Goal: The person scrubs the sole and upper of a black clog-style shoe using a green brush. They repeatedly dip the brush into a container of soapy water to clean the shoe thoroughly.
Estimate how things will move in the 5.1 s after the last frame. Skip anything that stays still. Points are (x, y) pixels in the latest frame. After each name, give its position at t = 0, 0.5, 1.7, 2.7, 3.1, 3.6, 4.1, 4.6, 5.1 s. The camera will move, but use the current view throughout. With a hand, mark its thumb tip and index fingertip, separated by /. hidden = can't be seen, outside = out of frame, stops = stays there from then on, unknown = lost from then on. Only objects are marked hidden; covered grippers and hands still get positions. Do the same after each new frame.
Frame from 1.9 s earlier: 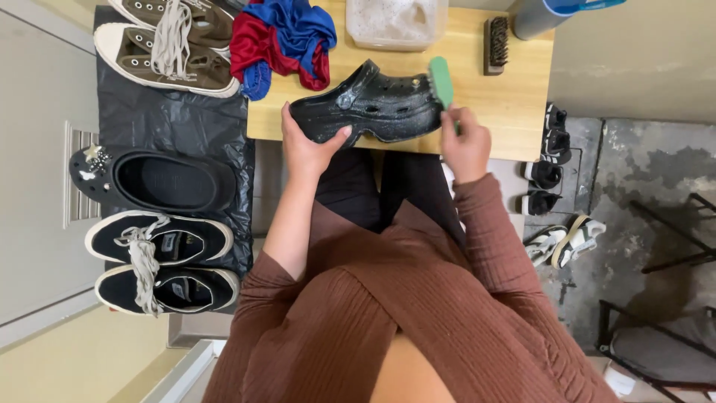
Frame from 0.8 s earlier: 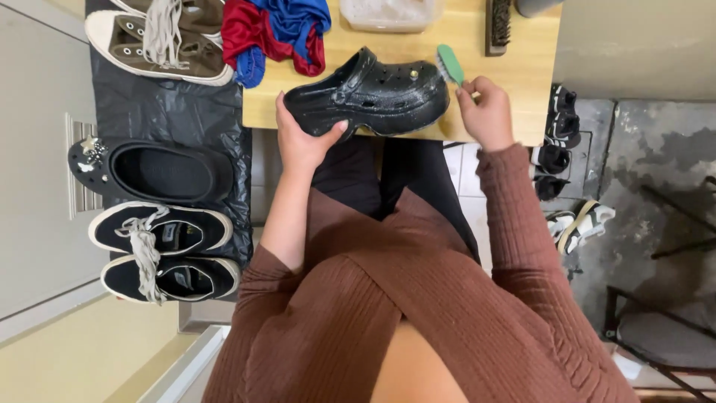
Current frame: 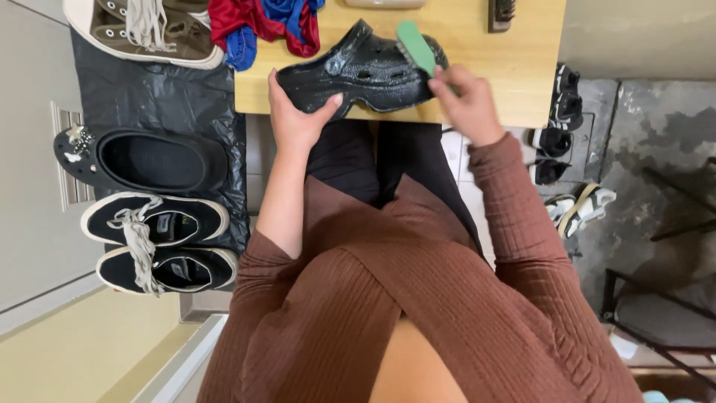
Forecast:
black clog shoe: (360, 75) (358, 75) (384, 80) (385, 74) stops
green scrub brush: (421, 54) (428, 53) (470, 60) outside outside outside (408, 103) (395, 117) (418, 57)
left hand: (337, 96)/(272, 71) (335, 95)/(272, 70) (364, 116)/(319, 85) (401, 92)/(385, 39) (385, 86)/(385, 47) (388, 83)/(381, 45) (384, 76)/(379, 46) stops
right hand: (431, 83)/(430, 83) (439, 80)/(436, 88) (463, 88)/(469, 90) outside/(427, 1) (438, 4)/(443, 3) (465, 15)/(467, 15) (405, 139)/(409, 138) (391, 149)/(394, 136) (418, 89)/(421, 80)

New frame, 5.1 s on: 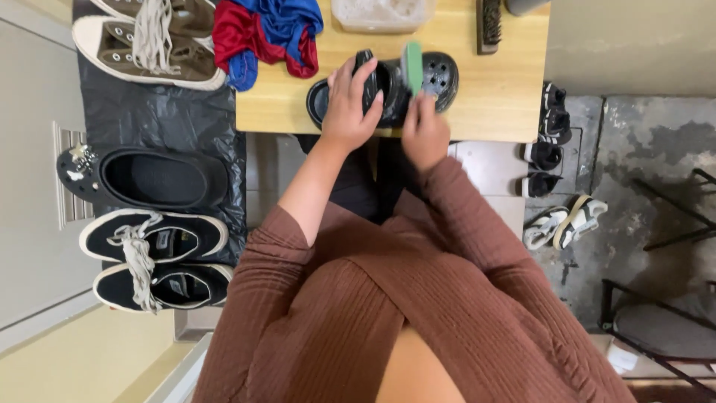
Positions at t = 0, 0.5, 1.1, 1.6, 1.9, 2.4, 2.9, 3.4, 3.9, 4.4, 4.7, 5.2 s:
green scrub brush: (413, 74) (429, 80) (438, 101) (445, 65) (444, 51) (414, 54) (401, 75) (392, 54) (401, 68) (410, 78) (419, 88) (434, 104)
left hand: (379, 92)/(375, 63) (383, 94)/(372, 63) (383, 97)/(373, 61) (392, 96)/(354, 51) (387, 99)/(367, 58) (381, 97)/(357, 62) (377, 92)/(356, 58) (378, 95)/(361, 58) (384, 101)/(361, 57) stops
right hand: (413, 104)/(417, 95) (425, 116)/(430, 98) (435, 132)/(438, 138) (438, 99)/(442, 92) (449, 83)/(440, 78) (433, 76)/(419, 76) (405, 107)/(408, 105) (403, 77)/(410, 87) (399, 99)/(404, 97) (403, 112)/(410, 104) (417, 117)/(422, 120) (430, 137)/(432, 140)

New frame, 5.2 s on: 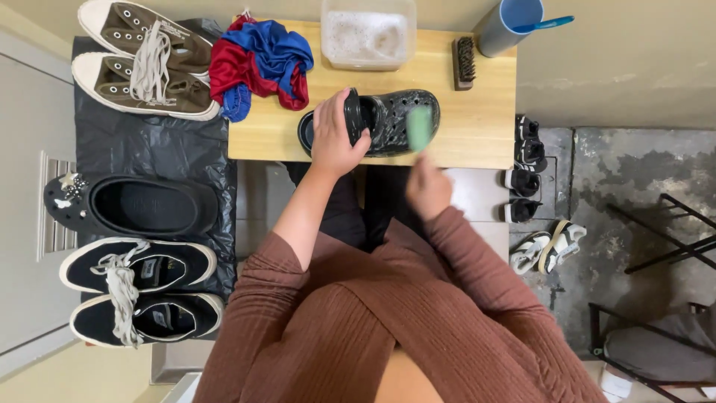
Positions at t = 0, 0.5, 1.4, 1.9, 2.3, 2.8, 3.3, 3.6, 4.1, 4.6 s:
green scrub brush: (418, 133) (417, 133) (433, 118) (415, 117) (422, 108) (442, 115) (438, 130) (422, 158) (368, 180) (361, 171)
left hand: (365, 130)/(346, 89) (370, 129)/(349, 89) (368, 131)/(346, 90) (369, 129)/(348, 89) (370, 130)/(346, 90) (373, 125)/(353, 86) (371, 126)/(354, 91) (371, 129)/(349, 94) (331, 113)/(341, 102) (304, 100)/(359, 112)
right hand: (416, 164)/(418, 167) (418, 157)/(420, 166) (426, 143)/(428, 144) (415, 141)/(418, 144) (424, 132)/(428, 135) (433, 141)/(437, 145) (429, 157)/(433, 153) (425, 183)/(427, 186) (388, 200)/(385, 184) (385, 180)/(380, 171)

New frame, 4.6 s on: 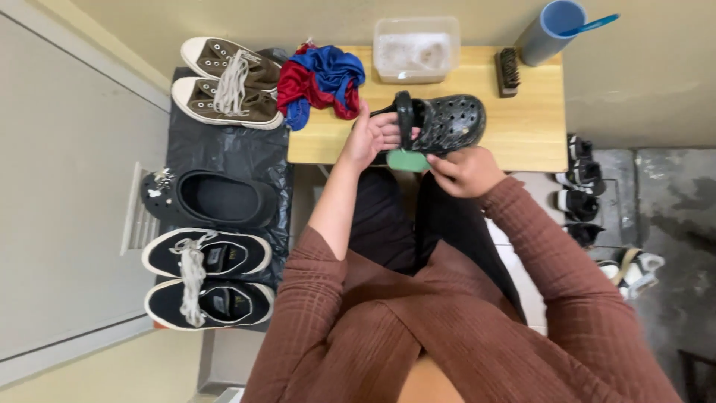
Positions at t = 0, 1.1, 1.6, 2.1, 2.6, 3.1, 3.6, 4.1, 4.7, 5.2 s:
green scrub brush: (412, 161) (419, 151) (421, 132) (422, 120) (413, 94) (417, 90) (448, 78) (512, 130) (503, 114) (501, 91)
left hand: (360, 101)/(409, 114) (351, 101)/(410, 111) (348, 107)/(404, 114) (346, 110)/(406, 121) (406, 134)/(393, 144) (409, 133)/(402, 141) (410, 128)/(401, 115) (389, 164)/(351, 106) (393, 156)/(368, 109) (388, 132)/(358, 108)
right hand: (434, 170)/(430, 161) (438, 154)/(443, 154) (438, 141)/(439, 136) (444, 128)/(448, 123) (435, 96)/(439, 103) (432, 89)/(440, 96) (467, 89)/(473, 92) (519, 152)/(512, 160) (502, 134)/(496, 141) (511, 106)/(501, 113)

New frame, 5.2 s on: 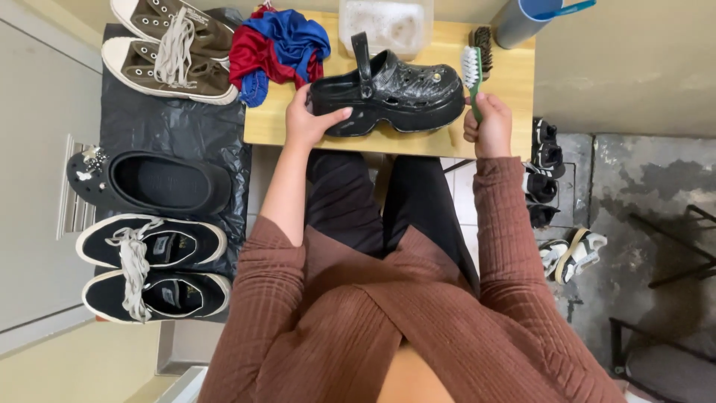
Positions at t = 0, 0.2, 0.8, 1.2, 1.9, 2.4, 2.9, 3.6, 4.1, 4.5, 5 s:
green scrub brush: (473, 75) (467, 81) (459, 74) (459, 74) (445, 88) (425, 89) (387, 103) (425, 107) (430, 118) (429, 106) (468, 88)
left hand: (353, 113)/(321, 85) (354, 116)/(323, 98) (363, 117)/(350, 52) (392, 111)/(399, 55) (338, 112)/(321, 96) (338, 112)/(324, 92) (341, 118)/(319, 94) (344, 126)/(325, 100) (362, 130)/(320, 107) stops
right hand: (482, 92)/(472, 99) (477, 96)/(473, 108) (445, 96)/(481, 107) (446, 97)/(475, 108) (451, 106)/(450, 116) (424, 126)/(432, 102) (396, 137)/(395, 113) (430, 138)/(430, 122) (433, 144)/(434, 137) (437, 129)/(440, 132) (465, 107)/(466, 109)

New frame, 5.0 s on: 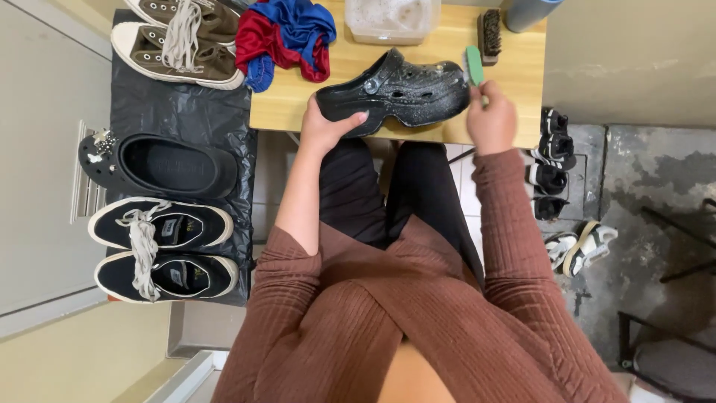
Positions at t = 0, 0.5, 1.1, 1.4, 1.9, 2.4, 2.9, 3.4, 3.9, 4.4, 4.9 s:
green scrub brush: (474, 71) (441, 116) (459, 91) (468, 70) (438, 78) (458, 61) (434, 102) (466, 99) (385, 102) (376, 96) (356, 117)
left hand: (367, 117)/(324, 91) (366, 114)/(325, 89) (366, 117)/(323, 88) (366, 118)/(323, 88) (369, 127)/(326, 91) (367, 124)/(326, 91) (364, 114)/(324, 90) (363, 108)/(326, 88) (362, 106)/(327, 86) (324, 79)/(317, 82) (340, 81)/(325, 74)
right hand: (471, 90)/(472, 93) (443, 140)/(447, 153) (461, 117)/(460, 124) (470, 91)/(474, 92) (446, 99)/(447, 95) (469, 76)/(469, 76) (441, 128)/(440, 133) (463, 125)/(458, 133) (392, 143)/(391, 117) (391, 128)/(387, 109) (370, 151)/(367, 137)

